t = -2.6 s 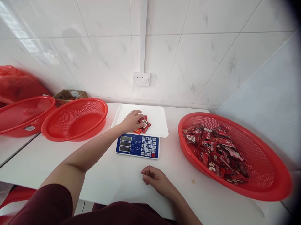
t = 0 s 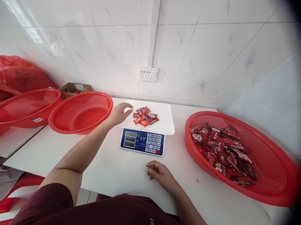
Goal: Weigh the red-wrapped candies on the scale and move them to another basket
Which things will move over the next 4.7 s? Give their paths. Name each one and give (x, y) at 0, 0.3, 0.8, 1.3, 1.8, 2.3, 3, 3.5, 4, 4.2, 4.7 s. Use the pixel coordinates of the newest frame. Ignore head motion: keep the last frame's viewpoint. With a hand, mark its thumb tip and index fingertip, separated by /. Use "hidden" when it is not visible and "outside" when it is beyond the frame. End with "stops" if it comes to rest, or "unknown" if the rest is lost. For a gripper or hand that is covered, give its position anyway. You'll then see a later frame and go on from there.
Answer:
small red candy: (136, 115) (136, 115) (135, 114) (131, 112) (113, 110) (93, 107) (87, 123) stops
small orange candy: (137, 121) (137, 121) (137, 121) (137, 121) (138, 120) (114, 117) (81, 113) stops
small orange candy: (144, 124) (144, 124) (144, 124) (144, 124) (144, 124) (144, 124) (144, 121) (112, 109) (96, 115) stops
left hand: (132, 109)/(134, 108) (130, 112)/(131, 111) (135, 115)/(136, 113) (130, 115)/(135, 112) (141, 124)/(144, 117) (101, 105)/(97, 98) (143, 124)/(146, 119) (112, 112)/(113, 106) (149, 123)/(150, 111) (156, 125)/(156, 115) (148, 113)/(149, 107)

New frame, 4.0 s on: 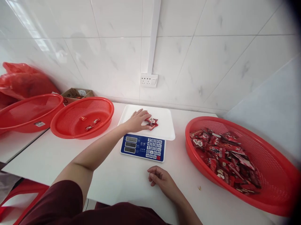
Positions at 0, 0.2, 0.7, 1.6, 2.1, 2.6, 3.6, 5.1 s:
bunch of red candies: (150, 122) (152, 123) (148, 116) (84, 130) stops
long pink and white candy: hidden hidden hidden hidden hidden hidden (230, 137) (142, 115)
left hand: (150, 128)/(151, 116) (156, 130)/(156, 120) (149, 118)/(149, 113) (132, 138)/(132, 132) (159, 188)/(163, 192) (159, 186)/(162, 188) (160, 187)/(163, 189) (157, 177)/(161, 163)
right hand: (150, 174)/(148, 173) (150, 174)/(148, 173) (150, 174)/(148, 173) (197, 162)/(190, 156) (224, 167)/(226, 150) (228, 151)/(226, 138) (226, 145)/(224, 139) (157, 166)/(153, 162)

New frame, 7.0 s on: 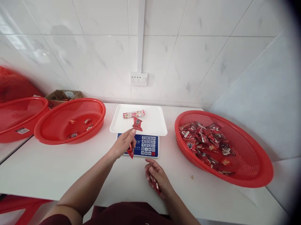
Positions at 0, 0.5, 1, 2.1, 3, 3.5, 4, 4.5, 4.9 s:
red and black candy: (130, 151) (136, 198) (138, 188) (133, 182) (142, 154) (130, 122) (127, 120) stops
maroon candy with white print: (154, 182) (151, 177) (154, 167) (150, 164) (162, 152) (159, 154) (148, 158) (153, 120) (149, 117)
left hand: (136, 132)/(137, 144) (152, 183)/(145, 190) (151, 168)/(149, 179) (145, 159)/(143, 172) (139, 155)/(140, 150) (129, 130)/(125, 123) (144, 158)/(144, 160) (139, 161)/(143, 159) (139, 166)/(143, 163)
right hand: (149, 168)/(146, 161) (149, 165)/(150, 163) (153, 162)/(153, 168) (154, 161)/(154, 172) (165, 155)/(161, 159) (162, 156)/(158, 162) (149, 164)/(145, 164) (150, 135)/(147, 132) (185, 143)/(179, 138)

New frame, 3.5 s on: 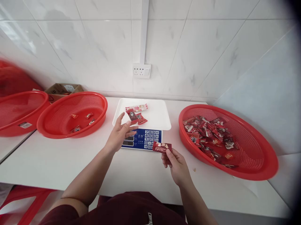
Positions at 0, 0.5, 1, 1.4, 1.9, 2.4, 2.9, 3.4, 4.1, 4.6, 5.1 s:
maroon candy with white print: (162, 148) (152, 151) (156, 113) (152, 110) stops
red candy with white edges: hidden hidden hidden hidden hidden hidden hidden (198, 118) (141, 110) stops
red and black candy: hidden hidden hidden hidden hidden hidden hidden hidden (169, 139) (147, 166) (142, 164)
left hand: (132, 124)/(128, 116) (149, 151)/(148, 154) (144, 154)/(146, 152) (143, 159)/(147, 156) (148, 169)/(152, 165) (149, 166)/(153, 162) (149, 164)/(151, 162) (147, 165)/(150, 162) (148, 165)/(150, 163) (152, 175)/(151, 165) (144, 160)/(144, 161)
right hand: (167, 150)/(162, 155) (153, 157)/(149, 157) (154, 129)/(150, 126) (190, 137)/(184, 131) (214, 146)/(202, 137) (228, 132)/(228, 126) (197, 138)/(196, 131) (190, 122)/(195, 124) (158, 124)/(155, 121) (154, 155)/(153, 153) (149, 156)/(149, 161)

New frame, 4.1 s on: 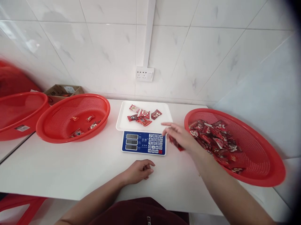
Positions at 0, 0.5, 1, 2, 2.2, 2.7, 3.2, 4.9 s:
red and black candy: (176, 143) (153, 171) (148, 169) (153, 168) (156, 173) stops
left hand: (153, 170)/(155, 168) (159, 182)/(157, 171) (150, 165)/(150, 166) (154, 162)/(150, 173) (158, 170)/(154, 177) (158, 169)/(154, 176) stops
right hand: (164, 128)/(161, 125) (160, 159)/(158, 158) (155, 161)/(155, 166) (171, 159)/(172, 169) (212, 138)/(207, 142) (202, 146)/(207, 148) (229, 136)/(224, 133) unknown

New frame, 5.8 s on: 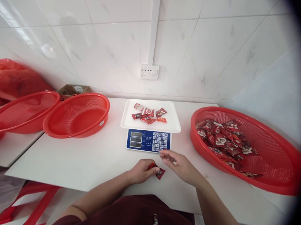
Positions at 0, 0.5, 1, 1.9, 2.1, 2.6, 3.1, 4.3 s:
red and black candy: (137, 116) (137, 116) (137, 116) (137, 116) (137, 116) (139, 115) (142, 114) (132, 108)
left hand: (159, 167)/(154, 174) (157, 166)/(157, 174) (157, 166)/(151, 171) (156, 165)/(150, 173) (153, 158)/(150, 163) (146, 122)/(148, 117) (145, 115)/(146, 114) (132, 111)/(136, 107)
right hand: (163, 158)/(158, 152) (151, 175)/(146, 167) (154, 172)/(148, 172) (153, 175)/(153, 185) (152, 173)/(152, 184) (151, 176)/(153, 185) (150, 176)/(153, 184) (151, 173)/(151, 180)

